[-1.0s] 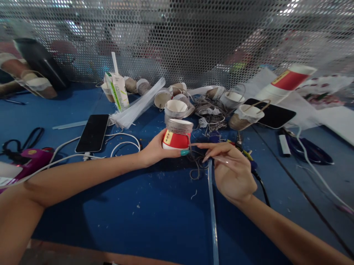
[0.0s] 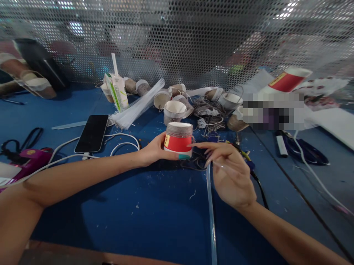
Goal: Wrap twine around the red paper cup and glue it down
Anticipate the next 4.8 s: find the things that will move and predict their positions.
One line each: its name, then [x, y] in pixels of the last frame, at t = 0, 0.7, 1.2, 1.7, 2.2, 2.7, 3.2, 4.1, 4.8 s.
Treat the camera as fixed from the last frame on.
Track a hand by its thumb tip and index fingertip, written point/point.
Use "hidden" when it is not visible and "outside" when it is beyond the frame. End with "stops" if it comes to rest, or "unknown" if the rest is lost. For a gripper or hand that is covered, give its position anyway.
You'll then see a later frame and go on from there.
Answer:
left hand: [184, 160]/[186, 137] [184, 160]/[183, 137] [185, 160]/[180, 136] [185, 159]/[178, 137] [185, 159]/[178, 136] [185, 162]/[185, 141] stops
right hand: [218, 160]/[210, 161] [228, 155]/[215, 158] [200, 170]/[190, 171] [194, 172]/[186, 170] [209, 169]/[191, 173] [212, 165]/[195, 174] [221, 156]/[208, 175] [210, 165]/[202, 182] [206, 172]/[197, 183]

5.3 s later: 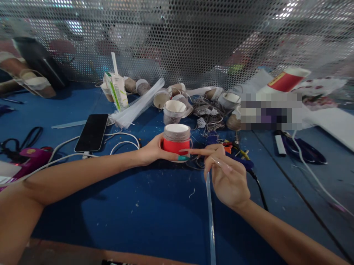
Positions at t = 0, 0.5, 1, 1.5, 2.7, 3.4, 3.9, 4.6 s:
red paper cup wrapped with twine: [176, 141] [178, 140] [179, 143] [181, 143] [178, 138] [178, 141] [183, 142] [184, 145]
length of brown twine: [194, 161] [195, 161] [198, 160] [196, 161] [196, 154] [193, 156] [199, 160] [201, 161]
left hand: [183, 161]/[186, 139] [185, 160]/[187, 137] [183, 162]/[189, 140] [183, 164]/[183, 138] [184, 158]/[177, 131] [186, 162]/[190, 145] [181, 156]/[187, 142] [181, 159]/[189, 145]
right hand: [218, 157]/[209, 178] [208, 159]/[203, 177] [230, 146]/[220, 161] [213, 159]/[202, 177] [195, 151]/[197, 153] [184, 158]/[183, 170] [218, 160]/[206, 175] [226, 156]/[212, 170]

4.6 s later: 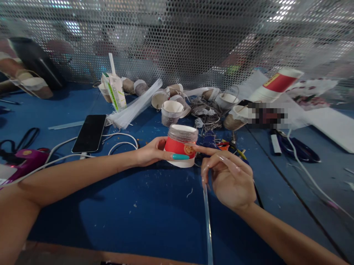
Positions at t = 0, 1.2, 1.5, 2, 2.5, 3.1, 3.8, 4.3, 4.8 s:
left hand: [178, 159]/[186, 145] [179, 157]/[186, 145] [180, 160]/[186, 145] [176, 160]/[187, 146] [174, 162]/[186, 148] [174, 164]/[187, 150] [170, 159]/[188, 149] [187, 166]/[177, 137] [183, 166]/[182, 139]
right hand: [222, 155]/[208, 169] [232, 153]/[219, 166] [218, 161]/[203, 171] [223, 156]/[208, 172] [231, 155]/[209, 171] [217, 160]/[205, 176] [215, 163]/[200, 184] [183, 161]/[182, 147] [197, 146]/[187, 142]

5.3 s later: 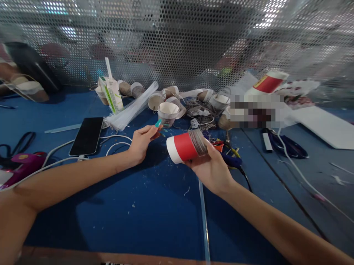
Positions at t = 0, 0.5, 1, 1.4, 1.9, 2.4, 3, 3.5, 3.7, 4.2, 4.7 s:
red paper cup wrapped with twine: [187, 146] [190, 144] [190, 148] [178, 137] [182, 143] [177, 141] [173, 136] stops
length of brown twine: hidden hidden hidden hidden [193, 158] [191, 158] [188, 158] [182, 156] [181, 156] [183, 151] [184, 151]
left hand: [160, 124]/[160, 128] [158, 122]/[162, 132] [181, 182]/[186, 132] [180, 160]/[170, 125] [169, 151]/[179, 137] [175, 158]/[180, 138] [177, 156]/[170, 133] [180, 156]/[166, 132] [178, 154]/[165, 130] [175, 148]/[166, 128] [171, 144]/[167, 126]
right hand: [205, 140]/[190, 137] [206, 140]/[194, 131] [197, 151]/[193, 136] [219, 141]/[191, 137] [180, 162]/[202, 128] [192, 170]/[197, 165] [197, 166]/[193, 165] [187, 170]/[184, 166] [185, 170]/[181, 164] [178, 176]/[173, 161] [174, 181]/[169, 163]

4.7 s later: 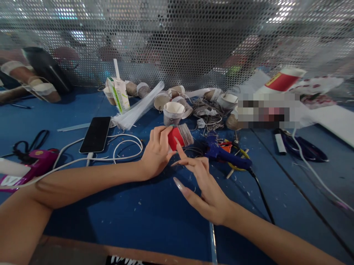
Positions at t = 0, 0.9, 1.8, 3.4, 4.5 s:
blue hot glue gun: [226, 155] [226, 155] [226, 155] [250, 134] [255, 163]
length of brown twine: [191, 151] [195, 152] [193, 155] [196, 157] [196, 157]
left hand: [177, 144]/[173, 126] [176, 145]/[184, 132] [180, 147]/[176, 130] [174, 144]/[182, 135] [179, 147]/[184, 137]
right hand: [180, 181]/[176, 162] [187, 184]/[181, 158] [199, 156]/[210, 127] [234, 134]/[235, 144] [223, 160]/[230, 158]

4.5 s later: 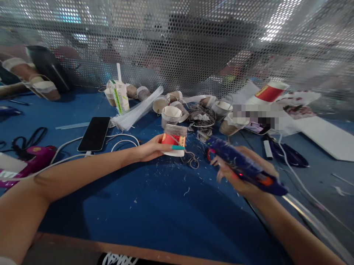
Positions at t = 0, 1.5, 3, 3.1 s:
blue hot glue gun: [242, 165] [217, 175] [221, 175] [222, 176]
left hand: [175, 148]/[180, 139] [179, 162]/[181, 143] [175, 160]/[183, 143] [174, 160]/[183, 144]
right hand: [215, 162]/[221, 159] [204, 170]/[214, 176] [209, 168]/[215, 176] [210, 169]/[217, 177]

